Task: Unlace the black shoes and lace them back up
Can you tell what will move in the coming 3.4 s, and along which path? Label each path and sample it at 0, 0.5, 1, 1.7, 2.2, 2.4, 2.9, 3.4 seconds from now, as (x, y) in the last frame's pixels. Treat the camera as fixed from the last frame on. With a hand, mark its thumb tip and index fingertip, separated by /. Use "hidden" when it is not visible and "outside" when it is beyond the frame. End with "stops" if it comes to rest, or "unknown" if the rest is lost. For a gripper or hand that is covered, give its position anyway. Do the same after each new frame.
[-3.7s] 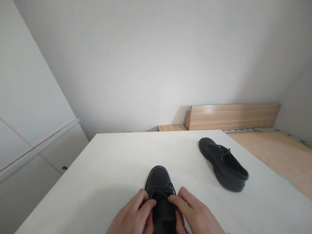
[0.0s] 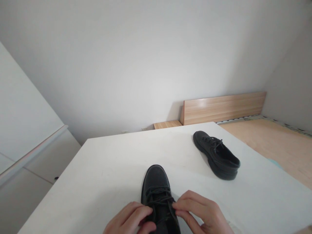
black shoelace: (160, 197) (160, 197) (163, 201) (164, 196) (164, 203) (163, 201) (165, 203) (166, 203)
right hand: (177, 211)/(170, 213) (176, 212)/(169, 219) (167, 195)/(165, 206) (162, 202)/(162, 205) (192, 185)/(190, 192) (171, 195)/(171, 202) (165, 206)/(164, 209) (184, 185)/(181, 190)

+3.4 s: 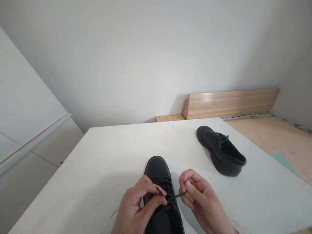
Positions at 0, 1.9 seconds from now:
right hand: (187, 179)/(184, 184) (179, 202)/(175, 199)

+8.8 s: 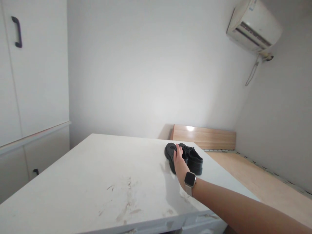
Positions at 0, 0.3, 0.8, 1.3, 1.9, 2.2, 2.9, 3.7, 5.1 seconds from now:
black leather shoe: hidden (172, 158) (173, 159) (138, 173) (136, 159) (140, 156) stops
black shoelace: hidden hidden hidden (144, 157) (140, 155) (143, 150) (142, 149) (141, 151) (143, 149)

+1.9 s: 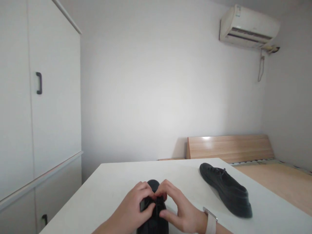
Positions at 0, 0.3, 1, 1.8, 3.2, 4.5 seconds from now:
black leather shoe: (154, 211) (158, 201) (159, 198) (160, 202) stops
black shoelace: (158, 201) (160, 191) (159, 187) (158, 191) (160, 189) (158, 198)
left hand: (151, 205)/(158, 204) (155, 201)/(159, 201) (149, 197)/(150, 196) (147, 192)/(144, 199) (150, 197)/(150, 213) (152, 201)/(150, 201)
right hand: (162, 210)/(158, 199) (164, 195)/(163, 199) (166, 192)/(165, 197) (172, 193)/(170, 199) (177, 190)/(173, 183) (168, 191)/(168, 193)

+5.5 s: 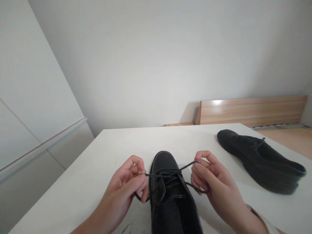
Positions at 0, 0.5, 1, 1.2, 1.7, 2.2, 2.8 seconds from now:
black shoelace: (169, 177) (172, 178) (173, 185) (172, 182) (171, 182) (170, 182) (170, 178)
left hand: (148, 172)/(143, 175) (146, 176)/(148, 176) (148, 179)/(153, 198) (157, 179)/(157, 184) (153, 177)/(154, 184) (153, 176)/(147, 176) (156, 180)/(153, 189)
right hand: (194, 161)/(196, 162) (210, 153)/(207, 154) (186, 167)/(184, 171) (178, 172)/(182, 176) (182, 172)/(183, 178) (183, 170)/(179, 164) (186, 164)/(186, 172)

